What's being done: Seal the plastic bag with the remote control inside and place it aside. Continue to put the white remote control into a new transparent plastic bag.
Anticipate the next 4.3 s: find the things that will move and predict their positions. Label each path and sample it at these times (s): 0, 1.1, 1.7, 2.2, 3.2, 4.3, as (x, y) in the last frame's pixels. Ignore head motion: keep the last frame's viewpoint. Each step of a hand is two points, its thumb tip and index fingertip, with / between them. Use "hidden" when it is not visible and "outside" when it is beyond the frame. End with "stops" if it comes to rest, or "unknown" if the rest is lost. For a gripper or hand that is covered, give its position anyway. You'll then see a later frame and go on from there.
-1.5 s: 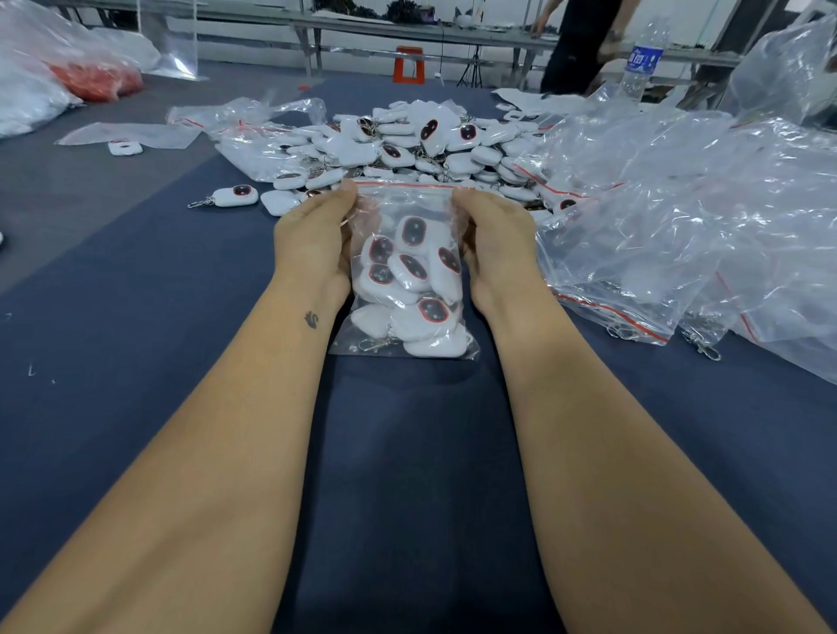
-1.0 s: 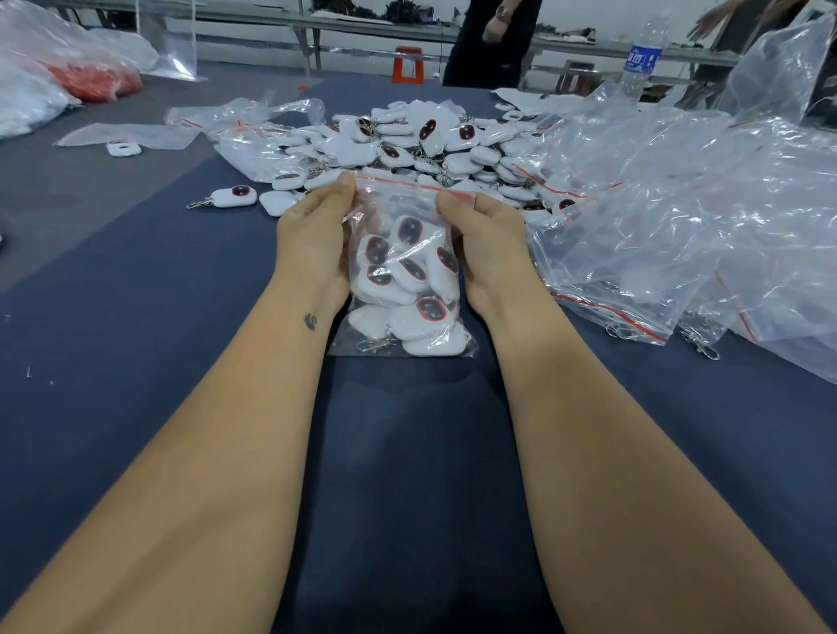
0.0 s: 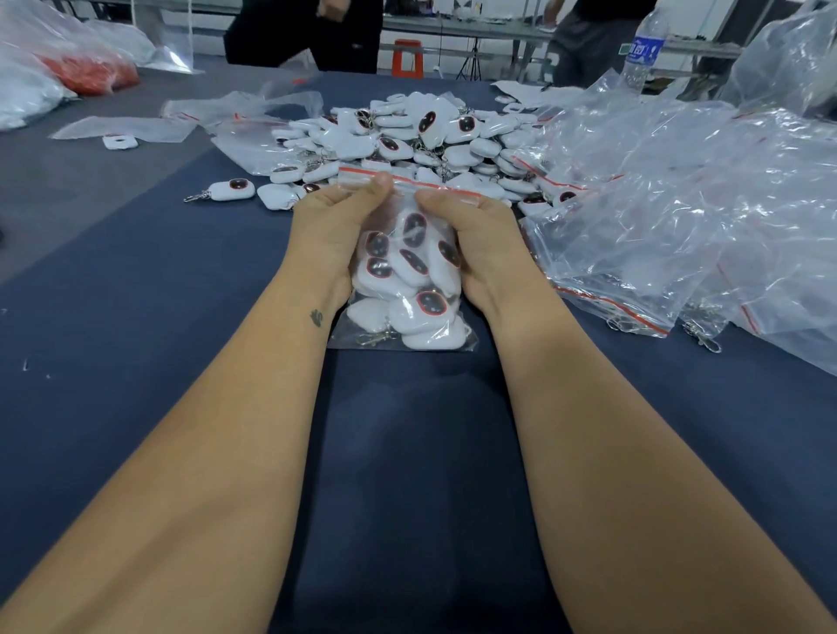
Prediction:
clear zip bag full of white remotes: (405, 261) (403, 229) (117, 195) (120, 234) stops
clear zip bag with red seal: hidden hidden hidden hidden (423, 205) (317, 176)
left hand: (397, 187)/(397, 202) (422, 225)/(393, 197) (144, 199)/(109, 210) (424, 186)/(438, 191) (387, 194)/(394, 199) (290, 221)/(278, 163)
right hand: (412, 207)/(410, 206) (431, 175)/(444, 174) (159, 259)/(157, 258) (481, 242)/(498, 226) (442, 221)/(475, 181) (369, 247)/(397, 216)

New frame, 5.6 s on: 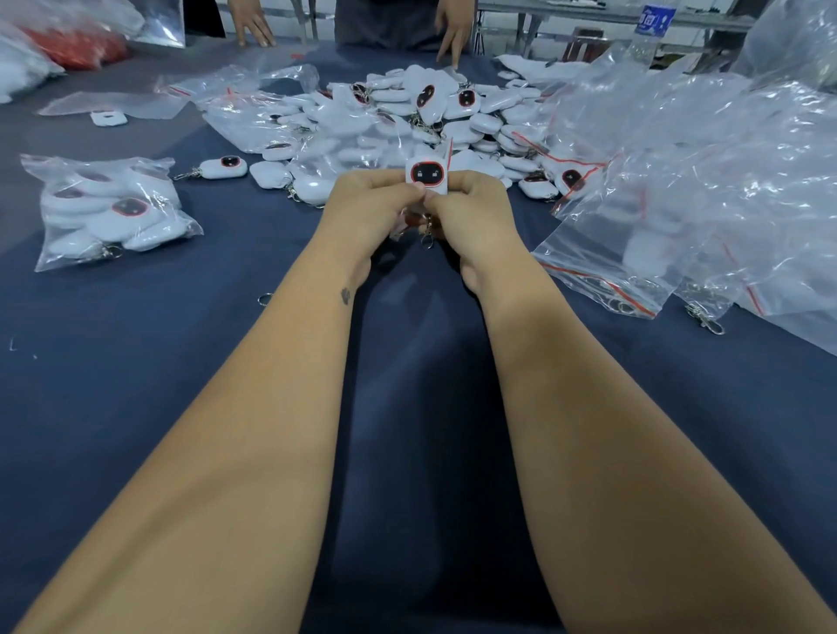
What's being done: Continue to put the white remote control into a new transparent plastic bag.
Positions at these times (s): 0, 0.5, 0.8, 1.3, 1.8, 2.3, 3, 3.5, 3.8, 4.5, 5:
clear zip bag with red seal: (366, 159) (357, 155) (362, 143) (357, 143) (373, 161) (327, 176) (396, 233) (334, 179) (350, 140) (265, 206) (276, 206)
white remote with keychain: (426, 180) (422, 185) (426, 181) (423, 185) (450, 168) (441, 164) (429, 196) (371, 203) (338, 207) (265, 216) (261, 216)
left hand: (420, 193)/(434, 192) (408, 206)/(418, 204) (421, 188)/(431, 194) (418, 180)/(417, 190) (386, 206)/(398, 222) (412, 203)/(390, 159) (408, 174)/(413, 176) (268, 134)/(268, 118) (297, 123)/(309, 108) (360, 200)/(379, 196) (434, 201)/(451, 192)
right hand: (421, 202)/(417, 195) (424, 187)/(412, 176) (433, 190)/(422, 177) (425, 192)/(411, 178) (457, 160)/(447, 181) (440, 165)/(440, 163) (409, 198)/(390, 197) (392, 162)/(373, 143) (453, 153)/(496, 63) (444, 170)/(454, 203) (445, 173)/(442, 185)

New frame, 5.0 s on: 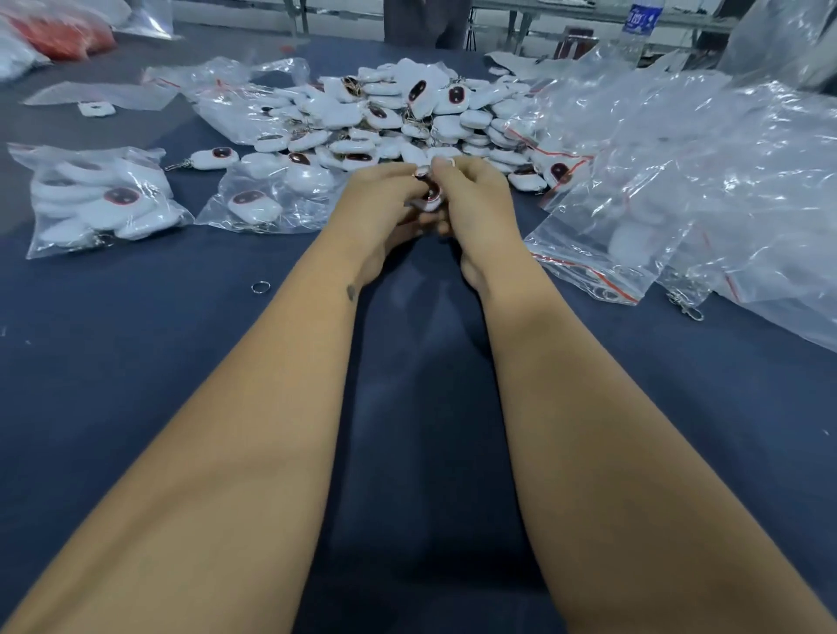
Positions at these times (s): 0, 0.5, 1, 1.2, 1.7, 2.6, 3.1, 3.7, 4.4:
clear zip bag with red seal: (271, 196) (271, 196) (271, 196) (271, 196) (271, 196) (271, 196) (271, 196) (271, 203) (291, 209)
white remote with keychain: (429, 191) (410, 173) (418, 178) (418, 180) (420, 188) (423, 192) (428, 194) (442, 147) (411, 162)
left hand: (424, 192)/(441, 182) (410, 157)/(410, 152) (413, 173)/(430, 159) (413, 183)/(430, 162) (415, 182)/(435, 162) (415, 185)/(427, 191) (414, 172)/(420, 172) (358, 197)/(353, 181) (360, 177)/(367, 184)
right hand: (435, 164)/(432, 177) (416, 202)/(407, 193) (413, 202)/(409, 182) (415, 203)/(408, 188) (424, 181)/(421, 181) (422, 180)/(424, 185) (424, 177)/(423, 183) (437, 145)/(441, 145) (410, 175)/(422, 168)

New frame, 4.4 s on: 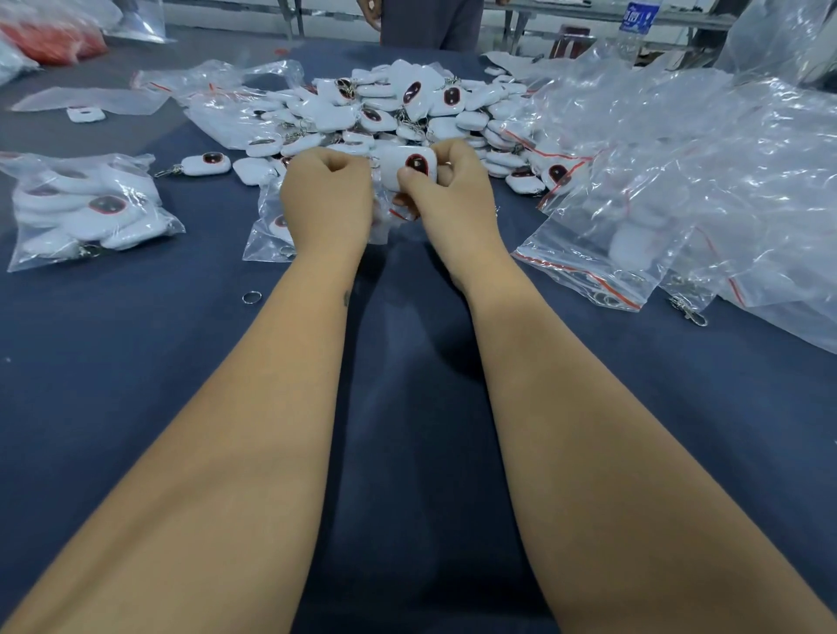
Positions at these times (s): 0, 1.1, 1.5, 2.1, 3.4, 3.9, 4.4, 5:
clear zip bag with red seal: (281, 217) (277, 218) (302, 128) (283, 217) (279, 214) (279, 214) (279, 214) (285, 211)
white remote with keychain: (405, 166) (383, 211) hidden hidden hidden hidden hidden hidden
white remote with keychain: hidden hidden (440, 209) (437, 173) (406, 195) (407, 195) (405, 197) (436, 161)
left hand: (353, 182)/(360, 189) (347, 209)/(368, 212) (249, 95)/(255, 83) (373, 208)/(391, 186) (398, 190)/(399, 208) (401, 185)/(399, 199) (398, 187)/(401, 200) (374, 198)/(369, 164)
right hand: (405, 179)/(417, 172) (439, 189)/(431, 164) (443, 214)/(440, 178) (436, 178)/(433, 181) (410, 194)/(398, 179) (410, 191)/(400, 180) (413, 202)/(395, 182) (437, 172)/(438, 154)

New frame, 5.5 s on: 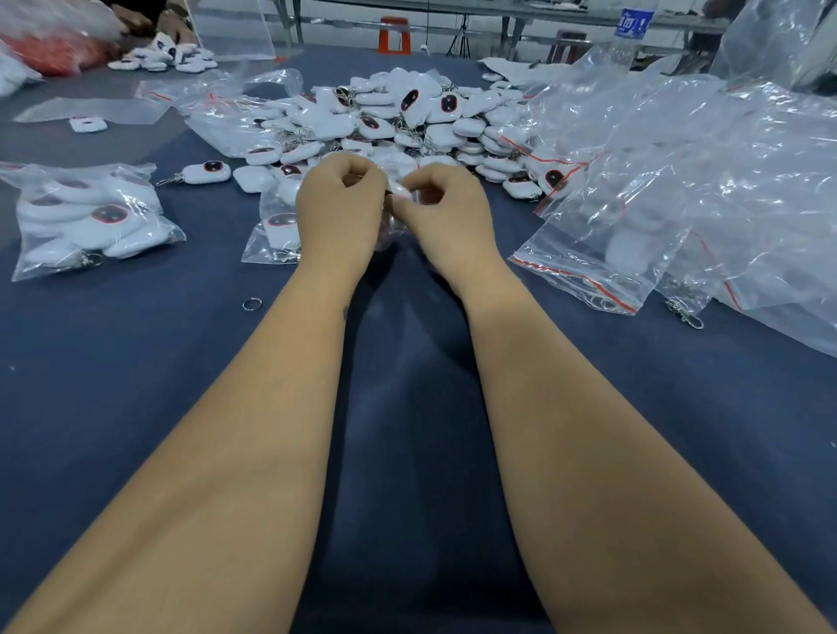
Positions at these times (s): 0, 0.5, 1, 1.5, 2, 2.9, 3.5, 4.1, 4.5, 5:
white remote with keychain: (522, 187) (522, 187) (522, 187) (506, 193) (454, 213) (427, 180) (410, 194) stops
left hand: (372, 186)/(387, 184) (399, 199)/(411, 193) (339, 214)/(364, 190) (358, 229)/(389, 227) (365, 221)/(393, 224) (408, 231)/(395, 220) (387, 177)/(392, 189) (393, 194)/(399, 209) (399, 198)/(385, 209) (397, 192)/(402, 199)
right hand: (389, 197)/(395, 192) (437, 216)/(406, 210) (485, 217)/(505, 187) (498, 200)/(504, 184) (458, 202)/(458, 200) (421, 201)/(420, 184) (412, 210)/(410, 184) (412, 194)/(400, 183) (416, 205)/(403, 190) (414, 201)/(399, 187)

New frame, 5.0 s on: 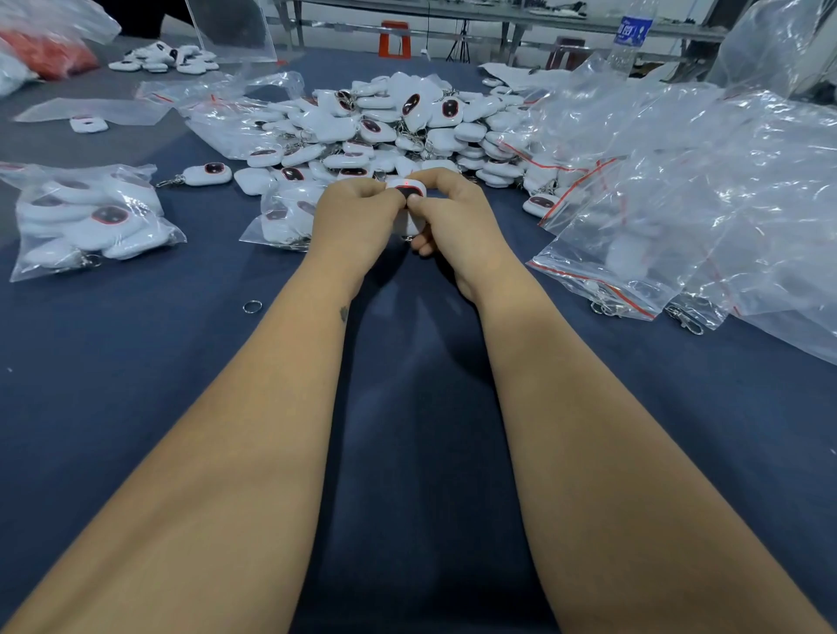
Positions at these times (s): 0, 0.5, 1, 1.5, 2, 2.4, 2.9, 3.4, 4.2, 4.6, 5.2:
clear zip bag with red seal: (286, 214) (288, 215) (283, 218) (289, 215) (292, 217) (257, 216) (255, 209) (248, 206) (259, 213) stops
white remote with keychain: (408, 201) (436, 183) (406, 183) hidden hidden hidden hidden hidden hidden hidden hidden
left hand: (399, 196)/(404, 203) (382, 201)/(378, 174) (364, 203)/(376, 214) (397, 166)/(404, 155) (391, 186)/(405, 166) (330, 210)/(333, 192) (340, 219)/(370, 203) (319, 204)/(322, 168) (380, 184)/(400, 153) (385, 161)/(406, 158) (372, 168)/(405, 172)
right hand: (416, 205)/(401, 191) (449, 185)/(441, 182) (417, 192)/(427, 183) (404, 206)/(385, 199) (413, 207)/(387, 215) (422, 220)/(389, 216) (412, 220)/(423, 178) (375, 158)/(391, 133) (434, 170)/(443, 208) (418, 172)/(414, 165) (431, 190)/(441, 187)

